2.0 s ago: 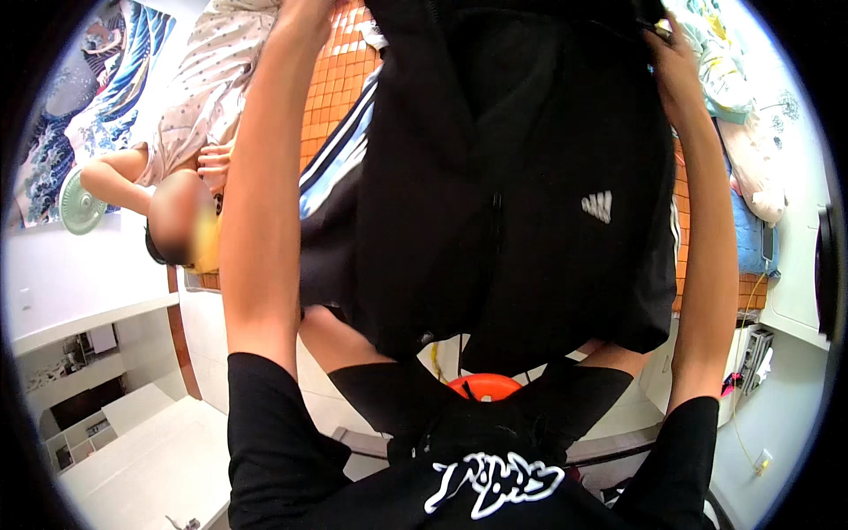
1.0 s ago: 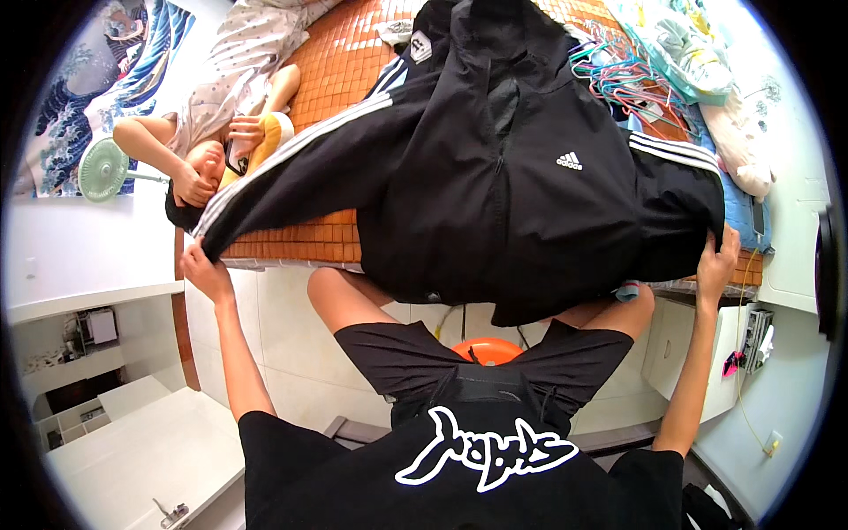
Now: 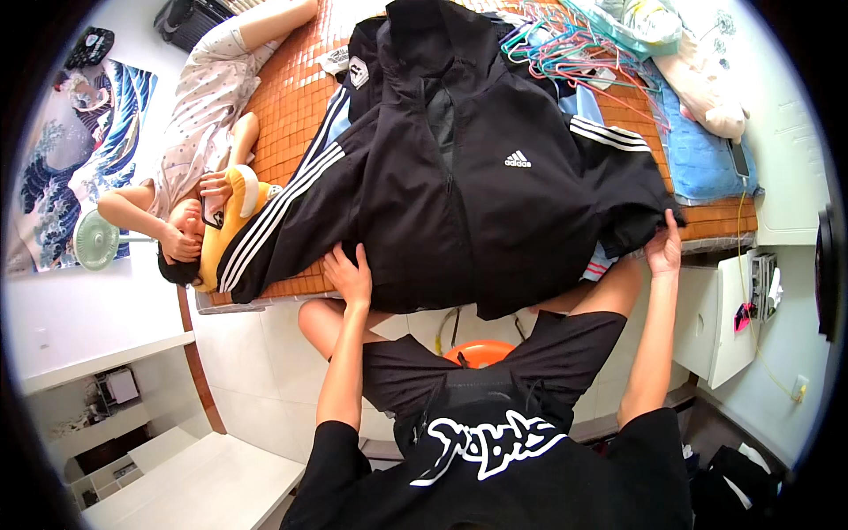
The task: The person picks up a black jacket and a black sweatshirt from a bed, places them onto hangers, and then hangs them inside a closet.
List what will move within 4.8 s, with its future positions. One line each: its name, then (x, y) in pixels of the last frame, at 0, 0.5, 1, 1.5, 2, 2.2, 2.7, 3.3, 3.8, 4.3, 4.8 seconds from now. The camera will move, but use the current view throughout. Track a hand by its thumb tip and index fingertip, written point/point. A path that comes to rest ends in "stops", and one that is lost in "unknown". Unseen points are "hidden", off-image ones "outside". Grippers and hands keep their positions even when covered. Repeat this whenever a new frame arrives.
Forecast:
black hooded jacket with white stripes: (457, 188) (460, 190) (473, 185) (463, 189) (479, 187) (477, 183) (468, 209) (480, 183) (472, 189) (469, 191) (455, 200)
left hand: (362, 243)/(339, 242) (355, 243)/(338, 244) (370, 259)/(343, 253) (372, 267)/(370, 269) (401, 279)/(376, 279) (393, 277)/(376, 275) (356, 294)/(346, 284) (458, 252)/(413, 206) (446, 261)/(399, 217) stops
right hand: (668, 212)/(656, 200) (641, 200)/(646, 203) (682, 223)/(686, 205) (595, 253)/(608, 250) (584, 258)/(597, 248) (583, 259)/(593, 236) (606, 280)/(609, 268) (654, 156)/(657, 152) (703, 174)/(690, 165) (750, 161)/(745, 150) (689, 220)/(687, 218)

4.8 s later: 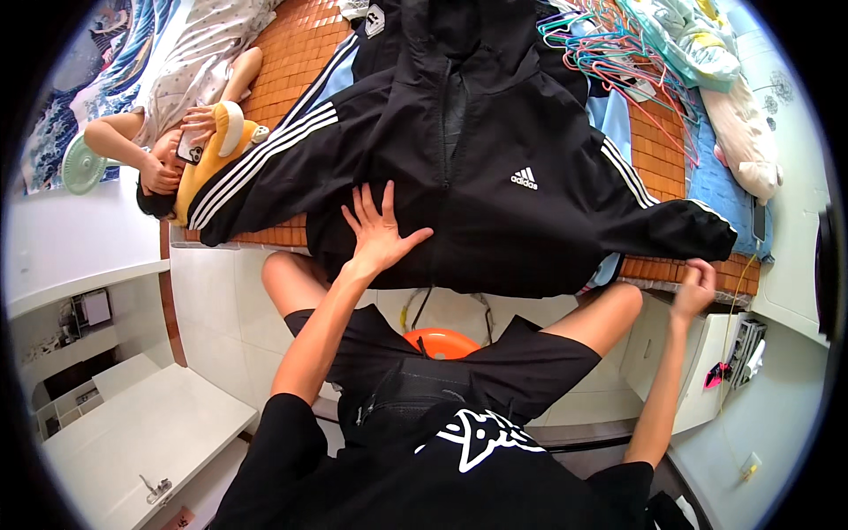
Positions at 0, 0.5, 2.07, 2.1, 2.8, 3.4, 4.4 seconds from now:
black hooded jacket with white stripes: (450, 172) (450, 172) (481, 177) (481, 177) (483, 183) (477, 171) (477, 171)
left hand: (432, 232)/(392, 178) (303, 209)/(291, 195) (358, 248)/(337, 248) (361, 251)/(341, 250) (345, 256)/(335, 245) (410, 183)/(395, 151) (336, 148)/(325, 127)
right hand: (696, 268)/(696, 266) (592, 217)/(603, 191) (562, 292)/(572, 292) (564, 292)/(572, 290) (618, 295)/(625, 293) (539, 218)/(548, 188) (595, 224)/(615, 202)

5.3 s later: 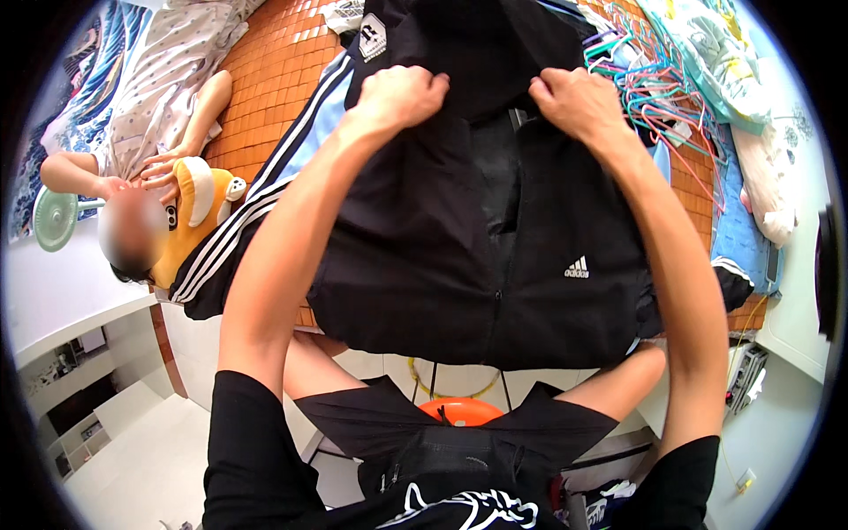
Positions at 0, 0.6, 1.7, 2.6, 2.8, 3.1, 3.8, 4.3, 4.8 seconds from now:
black hooded jacket with white stripes: (490, 232) (495, 259) (480, 232) (471, 231) (470, 232) (489, 246) stops
pink plastic hanger: hidden hidden hidden hidden hidden (703, 162) (679, 204) (654, 253) (570, 293)
left hand: (449, 84)/(424, 91) (356, 49)/(338, 17) (317, 228)/(295, 201) (316, 217)/(295, 191) (310, 218)/(288, 193) (318, 151)/(297, 136) (657, 145)/(640, 159) (525, 112)/(571, 126) (384, 287)/(432, 247)
right hand: (536, 84)/(553, 88) (650, 98)/(652, 106) (670, 284)/(689, 273) (689, 309)/(709, 304) (682, 307)/(702, 304) (677, 272)/(682, 265) (668, 217)/(669, 228) (658, 307)/(671, 305) (614, 318)/(631, 306)

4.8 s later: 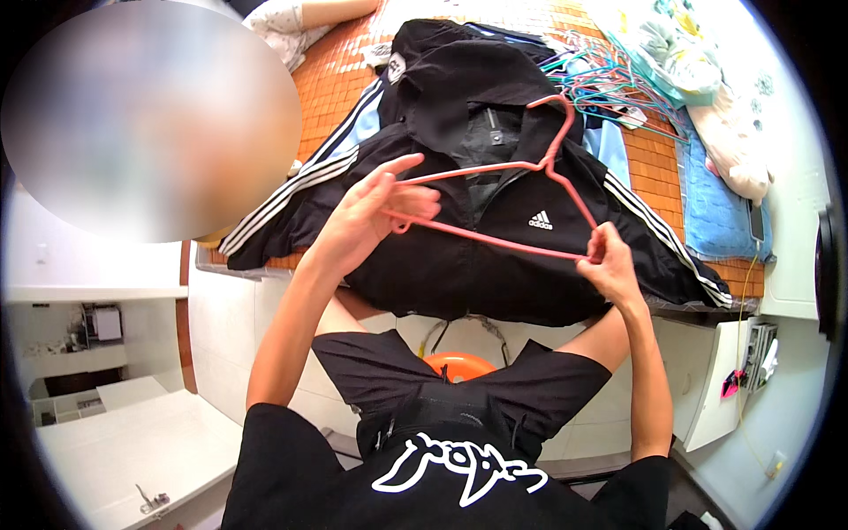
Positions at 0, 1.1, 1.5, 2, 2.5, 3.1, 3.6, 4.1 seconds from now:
black hooded jacket with white stripes: (470, 212) (469, 213) (481, 223) (485, 228) (476, 222) (479, 219) (473, 216) (474, 196)
pink plastic hanger: (517, 199) (453, 151) (465, 158) (471, 160) (462, 158) stops
left hand: (386, 172)/(416, 162) (453, 136)/(459, 154) (456, 161)/(454, 175) (483, 198)/(475, 185) (460, 197)/(453, 195) (479, 256)/(464, 249) (487, 262)/(470, 248) (490, 263)/(472, 249)
right hand: (584, 259)/(597, 245) (525, 181)/(523, 158) (564, 167)/(563, 176) (578, 166)/(573, 170) (531, 159)/(527, 172) (487, 242)/(505, 250) (486, 226)/(487, 241) (484, 145)/(486, 168)

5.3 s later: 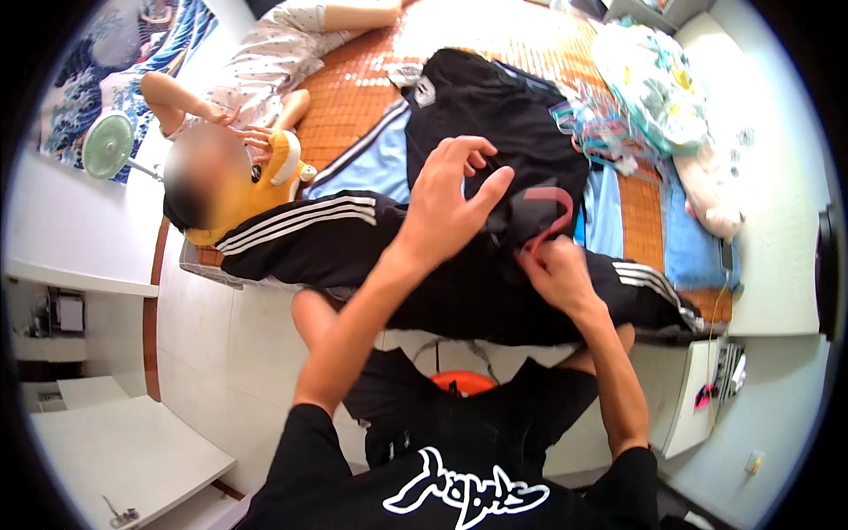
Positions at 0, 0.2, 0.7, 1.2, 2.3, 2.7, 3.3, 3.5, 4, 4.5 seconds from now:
black hooded jacket with white stripes: (493, 272) (512, 284) (484, 285) (509, 296) (541, 258) (502, 310) (508, 300) (528, 301) (509, 295) (510, 315)
pink plastic hanger: (543, 236) (484, 338) (503, 313) (513, 394) (494, 341) (530, 284) (591, 258) (579, 270) (510, 215) (551, 287)
left hand: (501, 181)/(489, 163) (513, 290)/(489, 259) (414, 254)/(422, 225) (462, 196)/(451, 198) (409, 341)/(398, 333) (462, 312)/(404, 303) (447, 258)/(415, 259) (504, 276)/(464, 267) (445, 228)/(394, 237) (479, 281)/(433, 273)
right hand: (523, 261)/(534, 271) (493, 329)/(500, 331) (501, 335)/(513, 340) (506, 403)/(532, 409) (677, 238)/(670, 237) (594, 320)/(605, 316) (609, 299)/(619, 295) (610, 302)/(619, 295) (632, 298)/(635, 288) (599, 321)/(593, 307)

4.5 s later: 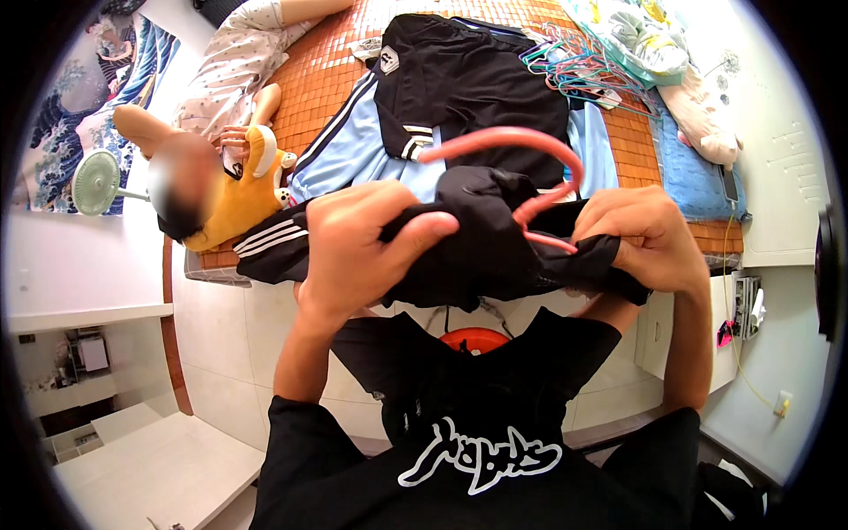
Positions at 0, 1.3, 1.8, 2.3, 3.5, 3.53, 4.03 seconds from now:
black hooded jacket with white stripes: (490, 252) (508, 227) (485, 231) (456, 241) (416, 188) (420, 186) (490, 168)
pink plastic hanger: (527, 215) (717, 185) (668, 160) (543, 161) (196, 69) (212, 65) (544, 70)
left hand: (451, 220)/(404, 220) (324, 240)/(309, 236) (284, 309)/(282, 302) (222, 351)/(215, 360) (201, 120)/(190, 129) (205, 117)/(195, 127) (459, 95)/(383, 77)
right hand: (592, 249)/(583, 234) (706, 204)/(701, 196) (676, 185)/(669, 175) (575, 187)/(583, 179) (730, 249)/(726, 246) (740, 249)/(736, 248) (598, 159)/(612, 161)

